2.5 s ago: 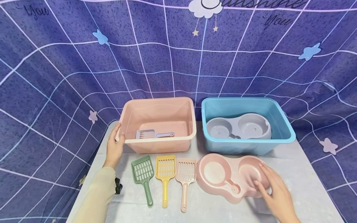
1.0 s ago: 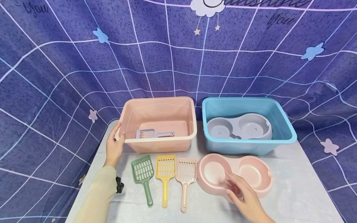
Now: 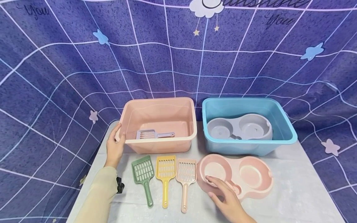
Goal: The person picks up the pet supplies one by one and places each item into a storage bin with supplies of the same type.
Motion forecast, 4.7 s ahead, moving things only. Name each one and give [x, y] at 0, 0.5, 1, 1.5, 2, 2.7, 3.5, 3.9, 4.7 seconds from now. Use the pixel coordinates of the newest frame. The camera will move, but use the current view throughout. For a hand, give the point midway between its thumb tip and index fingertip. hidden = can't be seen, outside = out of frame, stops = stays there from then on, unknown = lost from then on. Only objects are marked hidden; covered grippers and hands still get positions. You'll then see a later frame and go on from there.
right hand: [204, 185] [198, 189] [191, 194] [188, 193] [187, 192] [185, 191] stops

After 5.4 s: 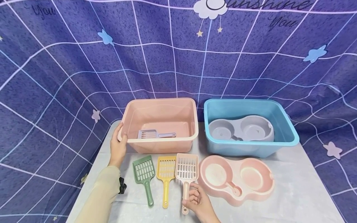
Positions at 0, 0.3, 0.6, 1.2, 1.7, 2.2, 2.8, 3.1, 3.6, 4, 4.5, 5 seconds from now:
pink litter scoop: [187, 177] [187, 176] [189, 176] [191, 172] [189, 168] [191, 161] [188, 153] [187, 149] [185, 141] [181, 136] [180, 129] [180, 124]
right hand: [183, 193] [184, 193] [186, 193] [188, 190] [186, 186] [187, 179] [185, 169] [184, 165] [181, 157] [177, 152] [175, 145] [177, 139]

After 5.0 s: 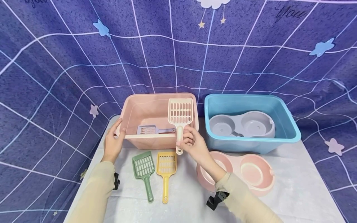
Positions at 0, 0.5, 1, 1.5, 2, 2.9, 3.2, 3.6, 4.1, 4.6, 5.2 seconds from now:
pink litter scoop: [180, 121] [181, 114] [179, 109] [179, 107] [181, 106] [163, 131] stops
right hand: [177, 135] [178, 127] [177, 122] [176, 118] [178, 117] [177, 119] [177, 119] [179, 120] [180, 125] [179, 135] [177, 145]

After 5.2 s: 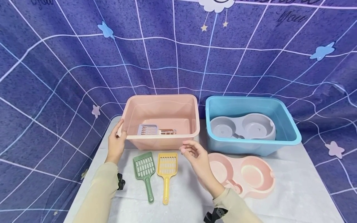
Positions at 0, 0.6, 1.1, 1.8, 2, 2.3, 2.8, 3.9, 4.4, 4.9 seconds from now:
right hand: [178, 146] [177, 154] [176, 160] [173, 168] [172, 170] [172, 173] [171, 178] [165, 186] stops

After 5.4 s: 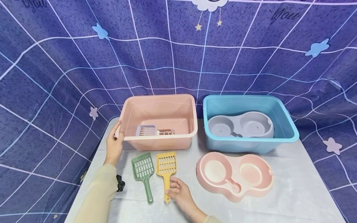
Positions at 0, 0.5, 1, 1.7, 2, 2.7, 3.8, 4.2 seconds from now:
yellow litter scoop: [166, 172] [166, 170] [164, 169] [159, 169] [158, 168] [161, 160] [165, 142] [167, 137]
right hand: [164, 185] [164, 184] [163, 184] [160, 186] [159, 185] [161, 177] [166, 159] [166, 154]

